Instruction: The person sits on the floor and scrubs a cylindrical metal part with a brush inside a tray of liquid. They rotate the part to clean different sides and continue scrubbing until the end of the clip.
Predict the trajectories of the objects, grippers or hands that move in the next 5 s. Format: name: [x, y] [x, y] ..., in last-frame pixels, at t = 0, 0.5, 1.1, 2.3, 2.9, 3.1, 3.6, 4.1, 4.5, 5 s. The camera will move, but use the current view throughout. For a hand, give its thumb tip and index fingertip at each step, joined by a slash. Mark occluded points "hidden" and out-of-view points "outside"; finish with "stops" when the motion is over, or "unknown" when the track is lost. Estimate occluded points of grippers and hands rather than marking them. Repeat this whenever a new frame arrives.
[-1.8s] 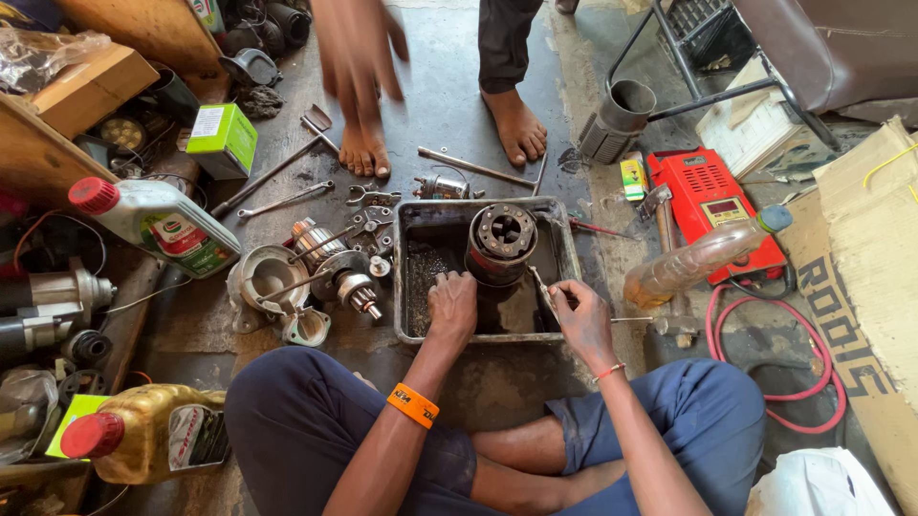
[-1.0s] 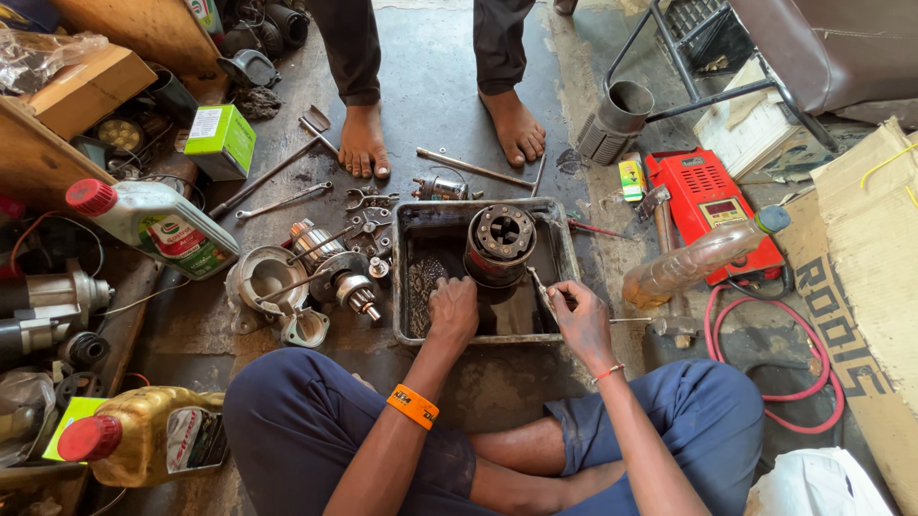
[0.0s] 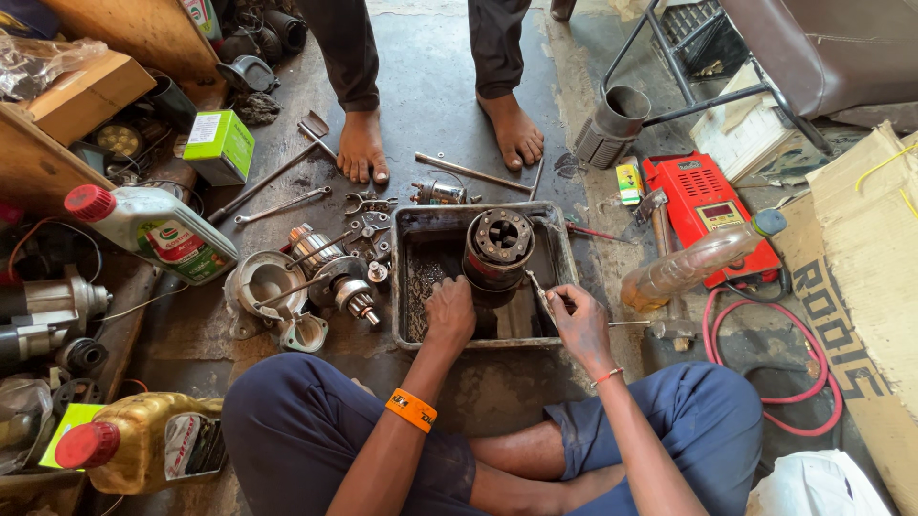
cylindrical metal motor housing: [498, 249] [498, 249] [498, 249] [498, 249] [498, 249] [506, 243] [505, 244] [470, 250] [487, 262] [483, 271]
left hand: [460, 301]/[460, 290] [459, 253]/[456, 262] [349, 232]/[409, 208] [454, 279]/[439, 269] [474, 295]/[457, 257] [518, 261]/[489, 203] [520, 271]/[501, 206] [477, 245]/[426, 228] [481, 247]/[443, 237] [477, 280]/[450, 240]
right hand: [552, 294]/[552, 296] [564, 285]/[554, 284] [644, 270]/[575, 253] [575, 274]/[565, 275] [548, 309]/[550, 292] [546, 319]/[545, 299] [551, 320]/[546, 300] [551, 320]/[546, 297] [549, 320]/[544, 299] [557, 320]/[551, 301]

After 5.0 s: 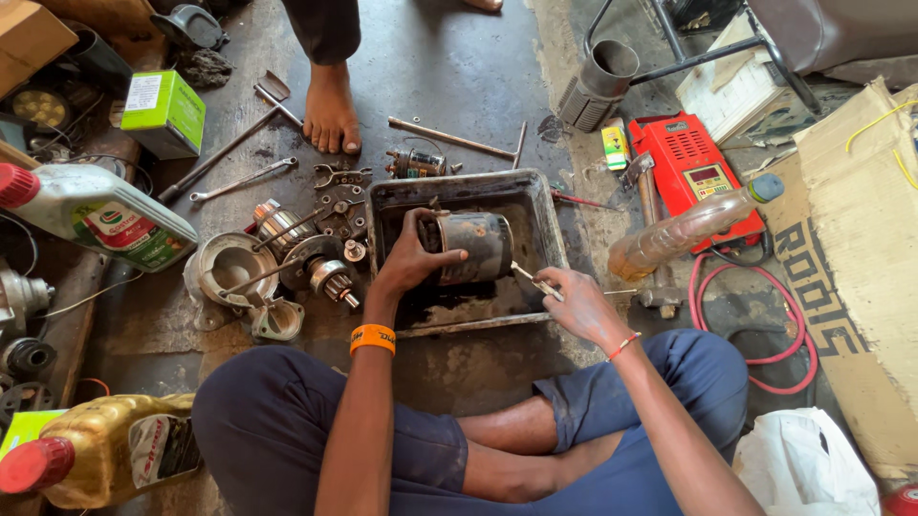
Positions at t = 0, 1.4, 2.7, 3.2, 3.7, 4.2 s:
cylindrical metal motor housing: [469, 247] [459, 247] [493, 225] [493, 237] [500, 259] [498, 262]
pale toothbrush: [538, 282] [534, 279] [526, 289] [532, 286] [531, 298] [529, 300]
left hand: [463, 257]/[431, 215] [464, 256]/[405, 210] [491, 263]/[447, 202] [459, 251]/[464, 217] [479, 292]/[497, 219] [478, 291]/[496, 223]

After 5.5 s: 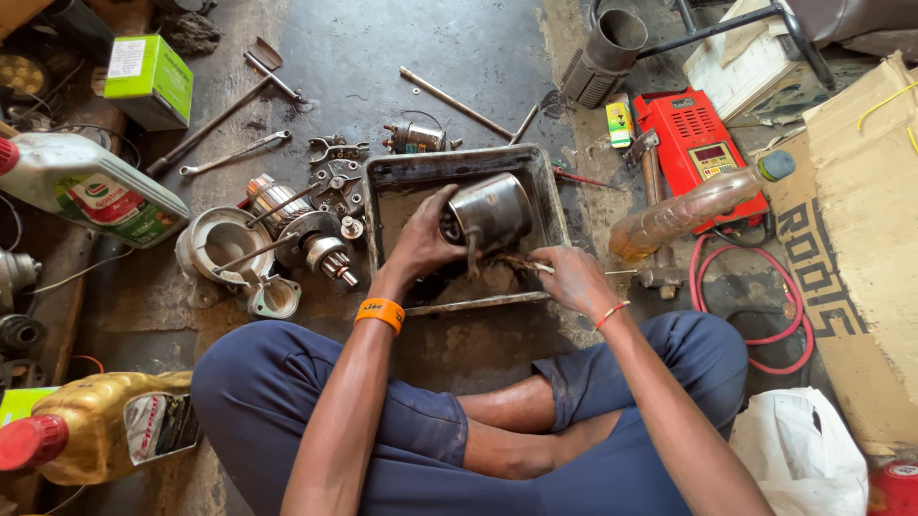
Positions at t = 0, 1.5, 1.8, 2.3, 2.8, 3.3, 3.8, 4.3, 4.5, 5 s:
pale toothbrush: [534, 265] [537, 268] [540, 264] [503, 213] [490, 230] [517, 217] [517, 203] [509, 220] [509, 209] [491, 224]
left hand: [476, 253]/[455, 181] [489, 238]/[445, 185] [488, 256]/[456, 189] [491, 245]/[445, 195] [493, 245]/[446, 195] [492, 244]/[445, 195] [491, 245]/[440, 188] [489, 246]/[440, 191] [490, 246]/[434, 189] [486, 238]/[428, 191]
right hand: [539, 272]/[534, 254] [542, 275]/[533, 257] [560, 277]/[554, 262] [521, 248]/[513, 222] [519, 265]/[507, 235] [526, 248]/[522, 250] [529, 238]/[526, 214] [524, 251]/[519, 236] [528, 246]/[520, 216] [518, 252]/[501, 230]

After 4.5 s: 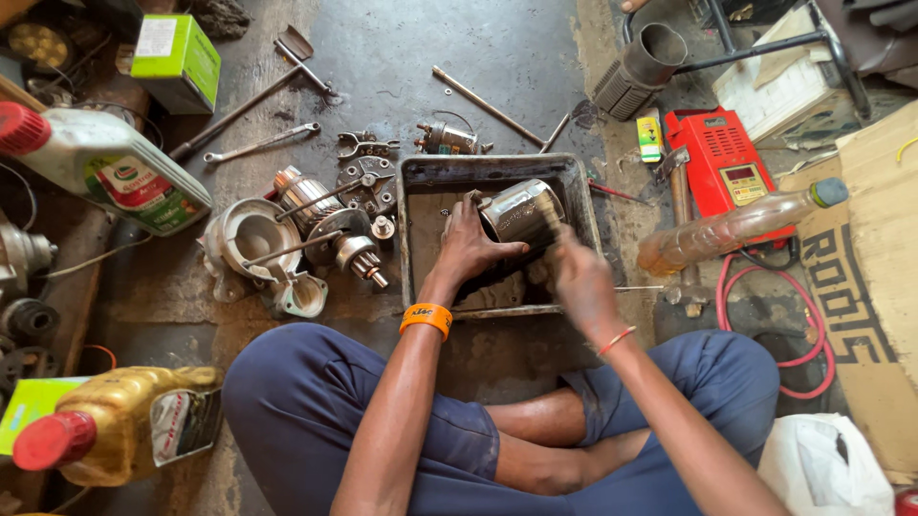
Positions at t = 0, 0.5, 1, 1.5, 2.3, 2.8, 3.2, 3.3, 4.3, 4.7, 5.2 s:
pale toothbrush: [551, 216] [531, 231] [523, 224] [506, 230] [513, 229] [506, 221] [515, 230] [518, 236] [522, 242] [526, 248] [539, 275]
left hand: [525, 252]/[468, 193] [524, 245]/[465, 195] [520, 235]/[478, 194] [508, 264]/[479, 188] [512, 263]/[462, 186] [512, 262]/[464, 182] [512, 262]/[465, 183] [511, 261]/[466, 185] [510, 255]/[464, 180] [505, 256]/[465, 174] [516, 254]/[473, 177]
right hand: [569, 255]/[561, 224] [558, 260]/[540, 237] [553, 256]/[541, 227] [541, 261]/[527, 235] [542, 253]/[530, 236] [538, 237]/[523, 219] [547, 243]/[535, 229] [555, 249]/[541, 237] [560, 247]/[532, 231] [570, 259]/[542, 243] [560, 288]/[551, 272]

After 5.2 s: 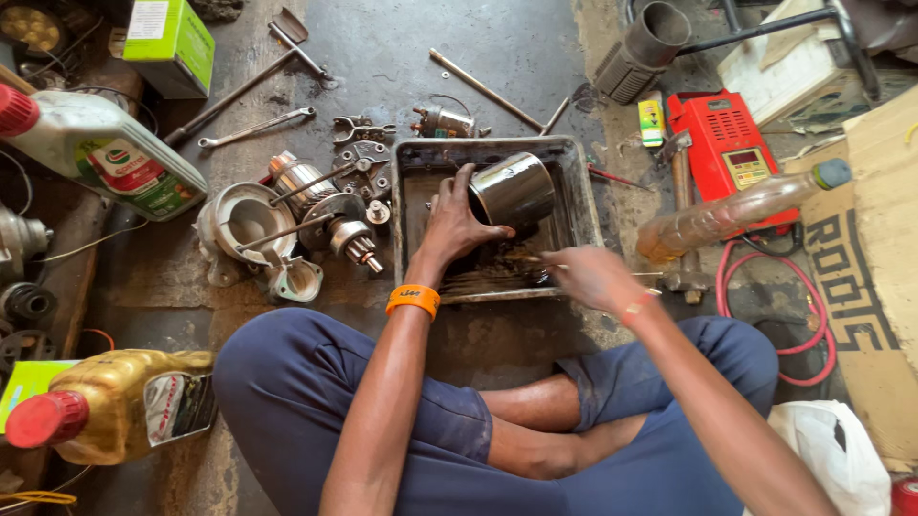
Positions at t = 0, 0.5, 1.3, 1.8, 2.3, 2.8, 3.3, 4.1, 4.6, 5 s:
pale toothbrush: [534, 261] [526, 198] [536, 182] [529, 178] [544, 178] [547, 179] [562, 184] [540, 162] [490, 203] [524, 190]
right hand: [554, 274]/[545, 258] [542, 231]/[523, 195] [550, 209]/[533, 187] [549, 218]/[526, 188] [557, 215]/[553, 191] [568, 215]/[562, 190] [581, 209]/[571, 185] [557, 189]/[551, 167] [529, 230]/[514, 201] [547, 222]/[530, 184]

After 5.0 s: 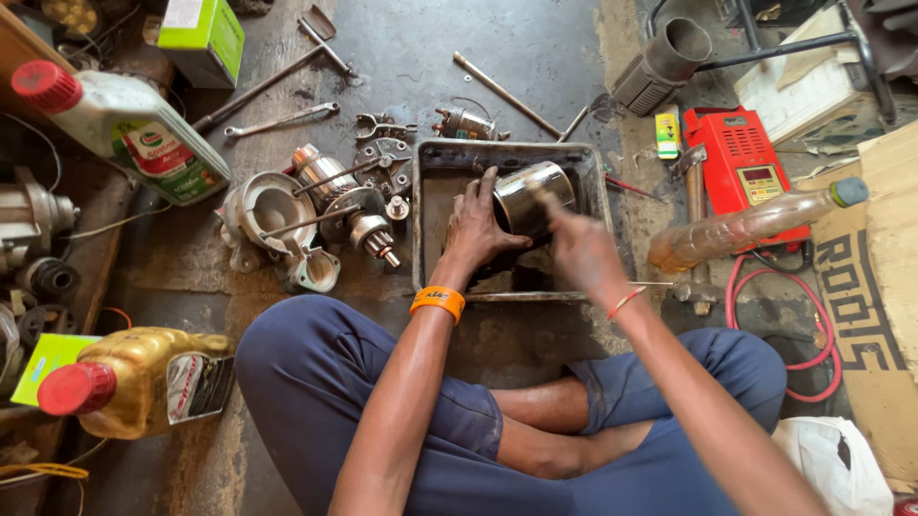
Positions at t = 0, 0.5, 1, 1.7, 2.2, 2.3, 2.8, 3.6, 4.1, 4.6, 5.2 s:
pale toothbrush: [542, 195] [542, 210] [528, 217] [538, 210] [529, 227] [560, 258] [569, 265] [540, 223] [540, 219] [534, 236] [572, 210]
left hand: [527, 248]/[491, 168] [528, 245]/[487, 167] [524, 242]/[484, 163] [527, 236]/[493, 165] [520, 247]/[490, 167] [518, 246]/[489, 169] [529, 253]/[492, 193] [529, 256]/[491, 185] [535, 257]/[498, 185] [532, 255]/[494, 184] [529, 254]/[490, 183]
right hand: [563, 227]/[549, 189] [552, 228]/[543, 193] [552, 248]/[535, 214] [548, 243]/[542, 212] [559, 256]/[548, 233] [580, 279]/[572, 260] [577, 271]/[568, 262] [568, 237]/[552, 215] [570, 249]/[554, 221] [571, 254]/[553, 219] [574, 256]/[560, 234]

